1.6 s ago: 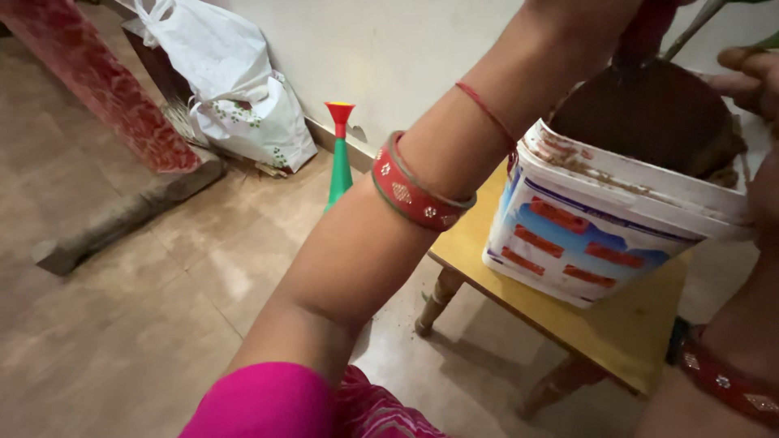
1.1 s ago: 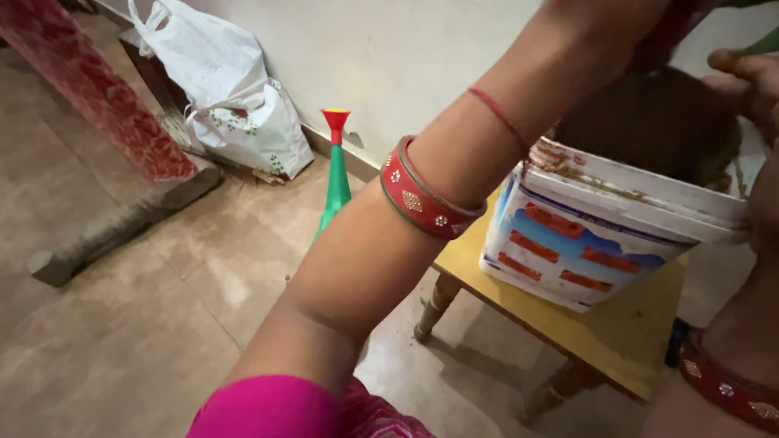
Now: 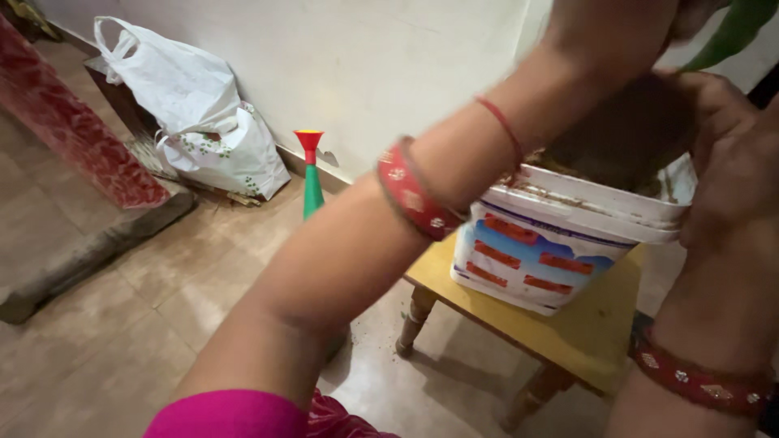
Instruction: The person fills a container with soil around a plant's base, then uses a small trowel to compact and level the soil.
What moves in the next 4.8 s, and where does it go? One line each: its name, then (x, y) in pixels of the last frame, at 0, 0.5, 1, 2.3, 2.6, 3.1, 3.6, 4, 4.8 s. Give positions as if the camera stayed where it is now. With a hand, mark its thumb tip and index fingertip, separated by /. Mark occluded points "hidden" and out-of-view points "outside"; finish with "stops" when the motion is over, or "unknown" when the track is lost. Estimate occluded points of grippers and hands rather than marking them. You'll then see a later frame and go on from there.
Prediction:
metal trowel with wooden handle: hidden hidden (619, 118) (638, 120) (634, 122) (631, 123) (670, 111) (720, 75) (660, 83)
right hand: outside/(662, 90) outside/(678, 75) outside/(688, 68) outside/(646, 79) outside/(642, 92) outside/(646, 87) outside/(646, 77) outside/(629, 82) outside/(678, 70)

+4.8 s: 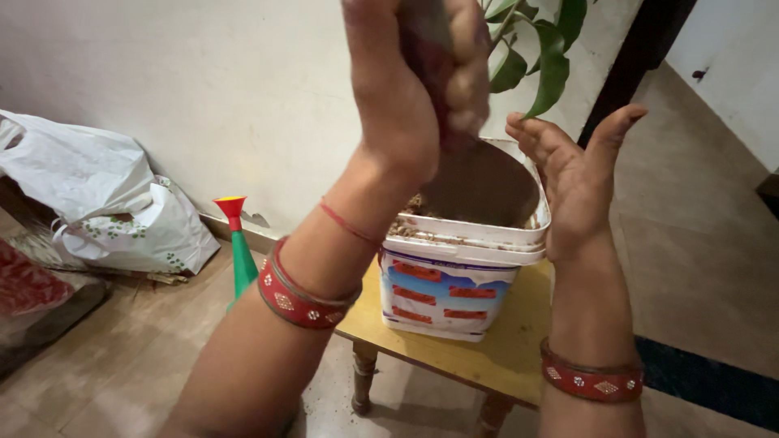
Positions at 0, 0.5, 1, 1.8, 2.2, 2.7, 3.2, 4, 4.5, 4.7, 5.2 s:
metal trowel with wooden handle: (463, 158) (446, 148) (493, 155) (483, 109) (469, 131) (470, 143) (481, 146) (452, 82) (447, 115) (465, 181) (471, 164)
left hand: outside/(447, 66) outside/(422, 71) outside/(480, 68) outside/(426, 64) outside/(454, 76) outside/(459, 54) outside/(443, 59) outside/(424, 41) outside/(486, 44) outside/(528, 89) outside/(492, 101)
right hand: (642, 130)/(515, 121) (646, 129)/(523, 111) (644, 133)/(528, 111) (653, 128)/(541, 101) (642, 126)/(541, 103) (639, 124)/(543, 102) (647, 126)/(539, 104) (665, 116)/(526, 101) (646, 127)/(520, 106) (657, 118)/(519, 104) (653, 129)/(521, 105)

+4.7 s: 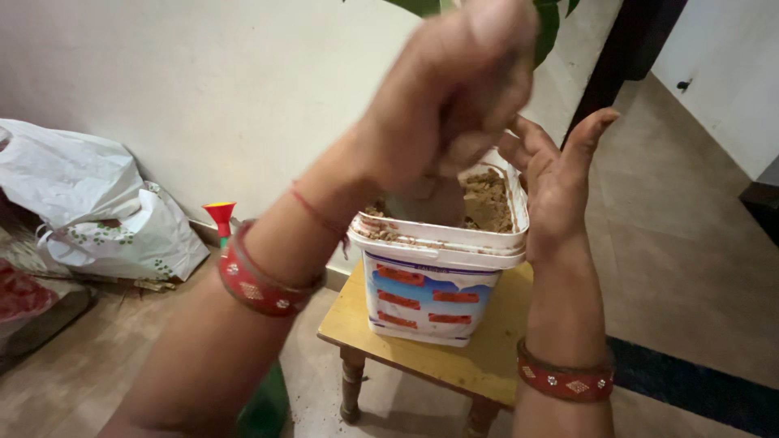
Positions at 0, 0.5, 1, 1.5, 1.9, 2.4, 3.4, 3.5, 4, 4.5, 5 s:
metal trowel with wooden handle: (432, 185) (438, 169) (443, 173) (439, 164) (442, 114) (449, 112) (477, 111) (481, 147) (508, 138) (505, 136) (498, 132)
left hand: (494, 2)/(489, 100) outside/(459, 111) outside/(467, 101) outside/(455, 82) outside/(424, 29) outside/(439, 34) outside/(448, 44) outside/(471, 46) outside/(498, 81) (532, 3)/(512, 82) (457, 15)/(478, 85)
right hand: (618, 127)/(498, 113) (612, 137)/(499, 113) (618, 127)/(491, 112) (612, 130)/(494, 108) (616, 119)/(490, 110) (615, 119)/(491, 110) (640, 133)/(513, 116) (645, 131)/(517, 115) (650, 126)/(522, 111) (657, 127)/(525, 113) (640, 116)/(512, 107)

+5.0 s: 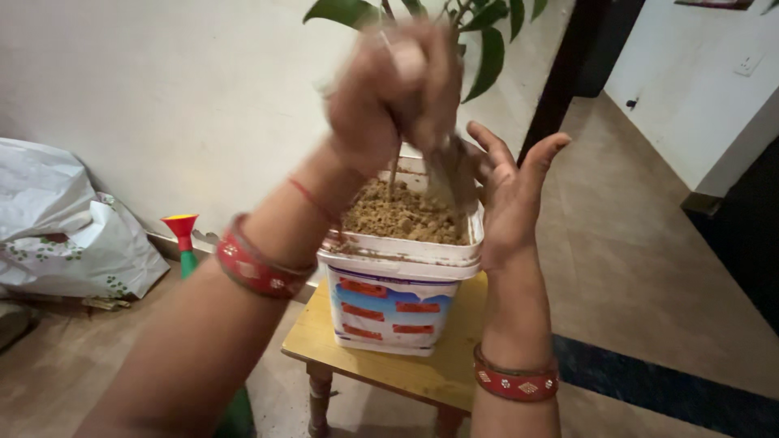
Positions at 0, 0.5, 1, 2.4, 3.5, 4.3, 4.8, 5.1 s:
metal trowel with wooden handle: (444, 156) (435, 167) (411, 147) (436, 30) (394, 99) (391, 146) (377, 144) (412, 163)
left hand: (403, 54)/(428, 113) (384, 55)/(396, 128) outside/(368, 66) (517, 1)/(453, 0) outside outside outside/(428, 7) outside/(463, 32)
right hand: (574, 141)/(468, 127) (559, 147)/(477, 133) (561, 144)/(469, 125) (552, 139)/(453, 141) (554, 142)/(447, 138) (548, 139)/(445, 140) (510, 149)/(437, 148) (516, 147)/(435, 144)

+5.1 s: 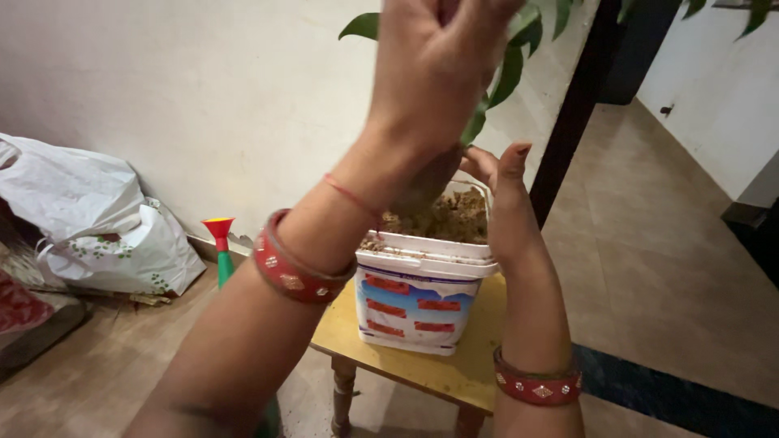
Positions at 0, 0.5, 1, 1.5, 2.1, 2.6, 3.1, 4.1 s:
metal trowel with wooden handle: (432, 164) (452, 169) (452, 170) (421, 156) (437, 181) (435, 194) (423, 253) (239, 134)
left hand: outside/(479, 49) (476, 3)/(488, 78) (468, 25)/(470, 86) outside/(419, 54) (456, 22)/(457, 91) (416, 106)/(443, 151) (469, 417)/(475, 407) (62, 42)/(120, 52)
right hand: (531, 151)/(457, 149) (560, 138)/(460, 143) (588, 141)/(479, 136) (581, 144)/(495, 132) (576, 148)/(492, 133) (597, 144)/(512, 123) (606, 144)/(519, 123) (586, 144)/(513, 121)

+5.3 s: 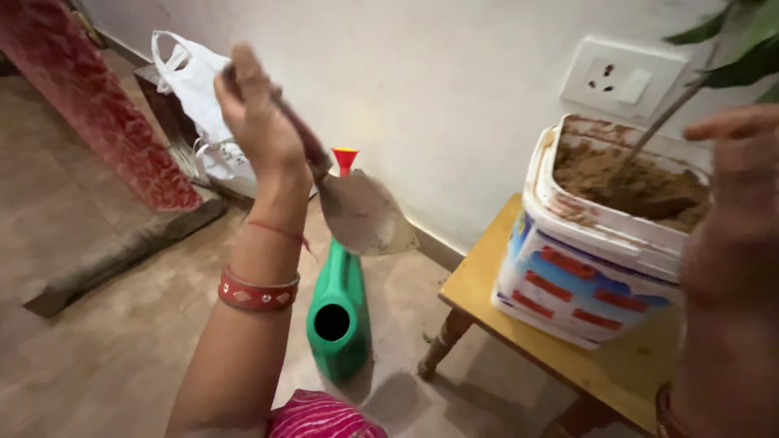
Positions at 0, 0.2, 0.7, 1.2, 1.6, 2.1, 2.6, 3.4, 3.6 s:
metal trowel with wooden handle: (335, 183) (294, 209) (243, 290) (265, 312) (263, 298) hidden hidden hidden hidden
left hand: (234, 59)/(256, 64) (180, 142)/(210, 149) (151, 298)/(184, 294) (197, 329)/(205, 333) (257, 211)/(262, 213) (548, 175)/(562, 173) (639, 209)/(647, 234) (765, 277)/(762, 283) (682, 235)/(698, 264)
right hand: (723, 147)/(701, 155) (552, 172)/(564, 175) (433, 240)/(450, 216) (402, 270)/(405, 236) (398, 268)/(403, 233) outside/(773, 140) outside outside outside

